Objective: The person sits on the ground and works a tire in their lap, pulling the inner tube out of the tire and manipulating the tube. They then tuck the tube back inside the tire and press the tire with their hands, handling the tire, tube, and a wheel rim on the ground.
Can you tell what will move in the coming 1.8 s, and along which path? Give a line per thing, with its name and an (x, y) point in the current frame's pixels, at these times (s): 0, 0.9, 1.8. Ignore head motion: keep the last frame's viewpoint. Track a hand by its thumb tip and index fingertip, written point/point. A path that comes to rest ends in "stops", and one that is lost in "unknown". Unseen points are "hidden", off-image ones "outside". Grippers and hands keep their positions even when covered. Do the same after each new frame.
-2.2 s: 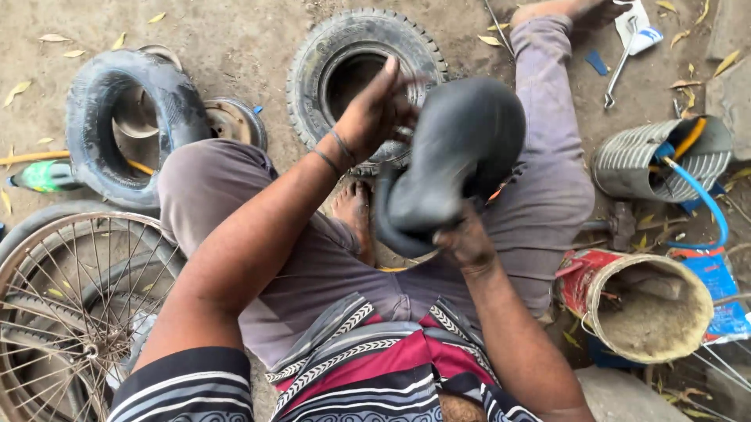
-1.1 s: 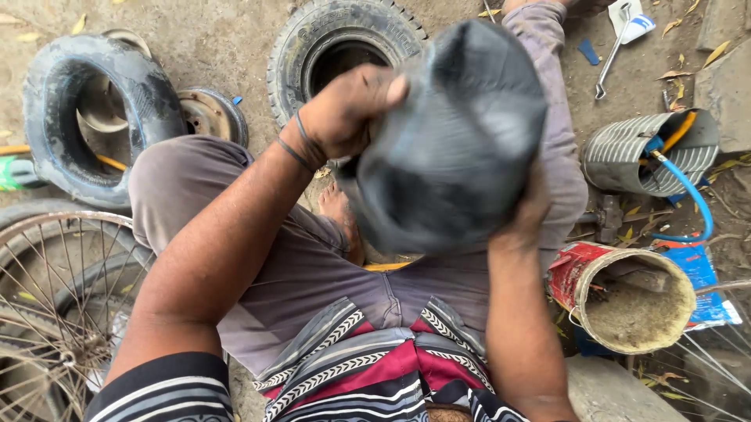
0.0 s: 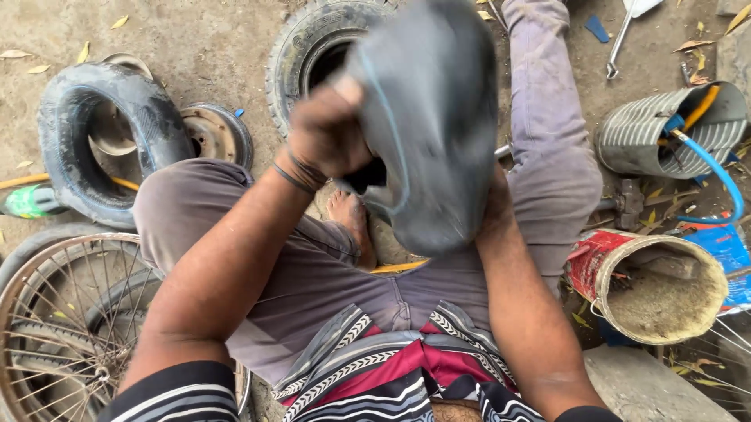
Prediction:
dark gray slit-open rubber tube: (425, 123) (422, 83) (402, 90)
left hand: (337, 90)/(380, 72) (309, 68)/(356, 38) (270, 42)/(347, 24)
right hand: (472, 157)/(462, 126) (516, 121)/(478, 111) (474, 139)/(449, 125)

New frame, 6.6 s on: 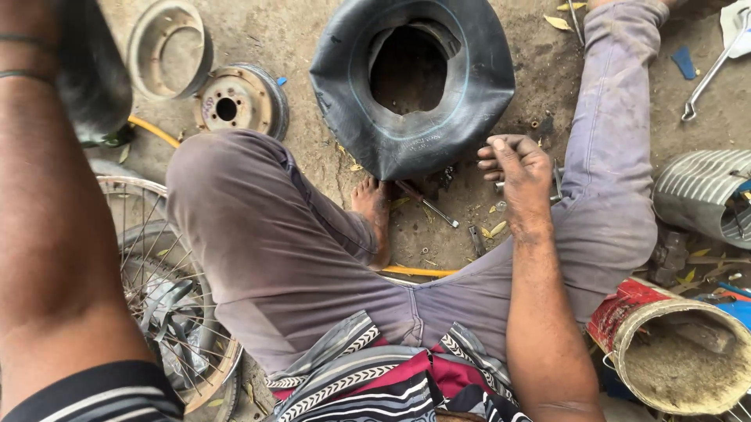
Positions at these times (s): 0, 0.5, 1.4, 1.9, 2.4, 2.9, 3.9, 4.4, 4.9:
dark gray slit-open rubber tube: (411, 80) (411, 80) (406, 77) (412, 74) (434, 63) (411, 93) hidden hidden hidden
dusty inner tube with blue stripe: (88, 70) (603, 107) (639, 144) (643, 144) (639, 144) (623, 142) (494, 130) (567, 136) (628, 183)
left hand: (78, 17)/(67, 14) (428, 142)/(469, 103) (441, 108)/(428, 103) (426, 134)/(420, 100) (417, 75)/(414, 60) (366, 101)/(343, 91) unknown
right hand: (499, 139)/(492, 140) (604, 158)/(602, 112) (658, 201)/(665, 163) (662, 191)/(663, 152) (676, 199)/(676, 156) (730, 217)/(692, 138) (446, 190)/(469, 175) (603, 166)/(578, 149) outside/(684, 191)

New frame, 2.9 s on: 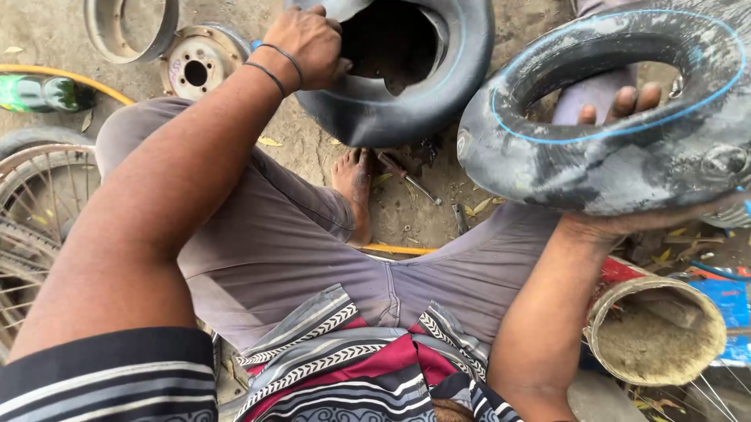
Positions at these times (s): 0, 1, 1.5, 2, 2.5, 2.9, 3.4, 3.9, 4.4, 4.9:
dark gray slit-open rubber tube: (393, 59) hidden hidden hidden (375, 95) (376, 97) (383, 99) (388, 103) (378, 108) (419, 96)
dusty inner tube with blue stripe: (610, 115) (479, 100) (554, 107) (614, 155) (493, 32) (453, 39) (478, 31) (480, 40) (479, 64) (525, 1)
right hand: (711, 193)/(680, 111) (427, 163)/(452, 148) (589, 139)/(564, 121) outside/(670, 164) outside (420, 68)/(420, 56) (402, 118)/(404, 104) (394, 122)/(394, 110) (389, 108)/(387, 108) (427, 99)/(435, 76)

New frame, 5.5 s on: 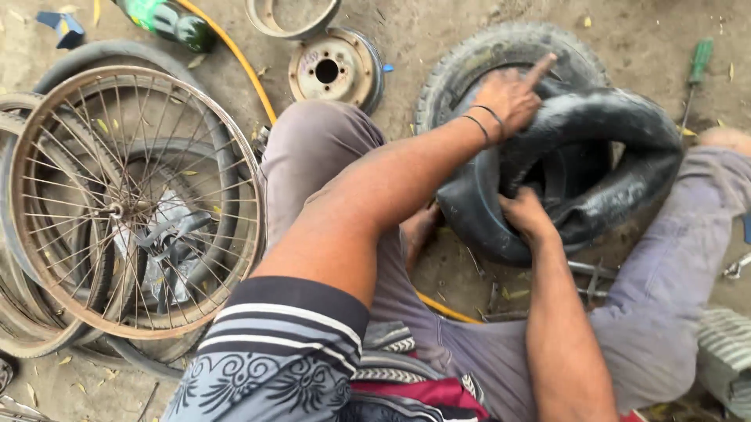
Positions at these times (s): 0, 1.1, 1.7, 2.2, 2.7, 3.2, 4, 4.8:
dark gray slit-open rubber tube: (487, 199) (485, 222) (524, 195) (528, 222) (529, 209) (531, 198) (626, 192) (599, 170)
dusty inner tube with blue stripe: (587, 158) (560, 172) (585, 189) (551, 194) (583, 196) hidden hidden hidden
left hand: (537, 102)/(535, 92) (543, 106)/(553, 89) (549, 163)/(562, 154) (503, 174)/(525, 151) (528, 190)/(577, 148) (523, 205)/(571, 194) (591, 191)/(605, 122) (623, 108)/(610, 105)
right hand: (490, 191)/(491, 178) (484, 183)/(483, 167) (511, 193)/(521, 166) (469, 222)/(470, 214) (553, 209)/(542, 185) (486, 161)/(499, 136) (645, 163)/(645, 144) (503, 208)/(525, 182)

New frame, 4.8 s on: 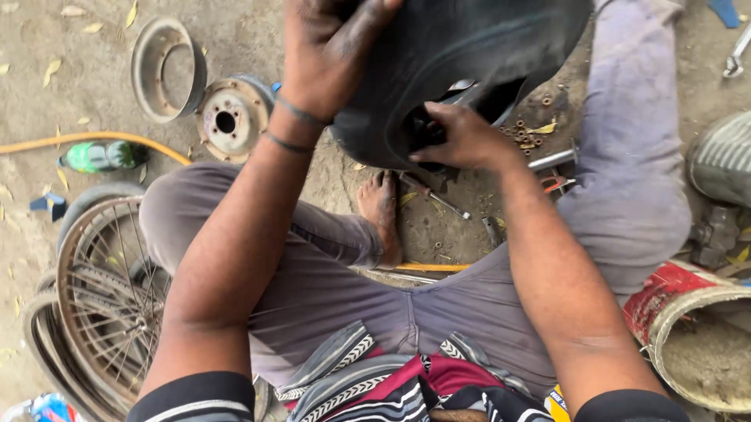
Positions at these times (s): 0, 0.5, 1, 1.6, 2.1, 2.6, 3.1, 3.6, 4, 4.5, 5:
dark gray slit-open rubber tube: (458, 64) (471, 48) (458, 82) (454, 98) (459, 99) (472, 102) (469, 104) (452, 84) (460, 85) (457, 66) (386, 57)
left hand: (387, 5)/(383, 8) (427, 85)/(407, 24) (413, 42)/(410, 45) (427, 39)/(410, 52) (433, 47)/(415, 55) (446, 44)/(422, 69) (449, 95)/(436, 83) (409, 40)/(416, 35) (418, 67)/(420, 42) (409, 25)/(416, 14) (366, 61)/(374, 44)
right hand: (421, 149)/(430, 112) (467, 63)/(465, 17) (437, 88)/(420, 67) (459, 68)/(455, 49) (470, 65)/(461, 53) (514, 58)/(495, 50) (500, 60)/(479, 56) (458, 86)/(442, 96) (437, 88)/(445, 104) (450, 71)/(455, 70) (382, 167)/(398, 128)

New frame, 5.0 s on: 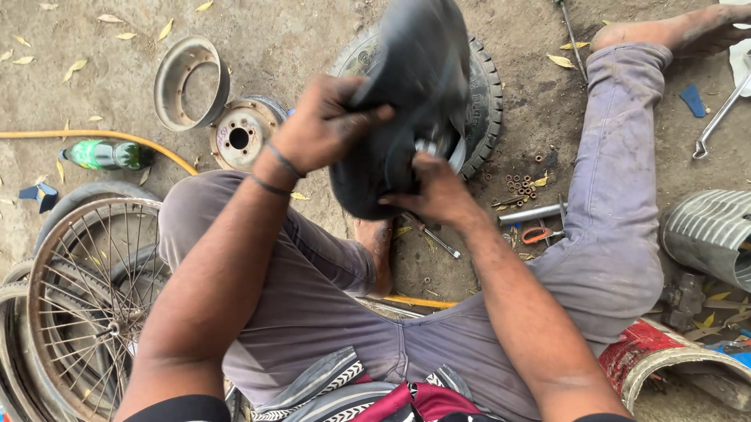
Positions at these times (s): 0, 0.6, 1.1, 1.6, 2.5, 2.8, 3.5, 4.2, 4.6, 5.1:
dark gray slit-open rubber tube: (405, 105) (494, 61) (509, 77) (482, 129) (467, 135) (476, 135) (476, 134) (478, 134) (498, 133) (506, 131)
left hand: (391, 109)/(398, 96) (480, 136)/(468, 90) (487, 168)/(494, 116) (422, 89)/(426, 77) (451, 104)/(454, 80) (474, 131)/(467, 84) (480, 130)/(473, 107) (482, 116)/(477, 96) (486, 118)/(486, 94) (481, 120)/(474, 85)
right hand: (386, 202)/(405, 168) (517, 125)/(478, 113) (570, 110)/(520, 107) (462, 142)/(454, 148) (498, 116)/(475, 106) (536, 108)/(511, 107) (500, 109)/(492, 100) (511, 117)/(498, 92) (515, 126)/(496, 101) (498, 125)/(499, 106)

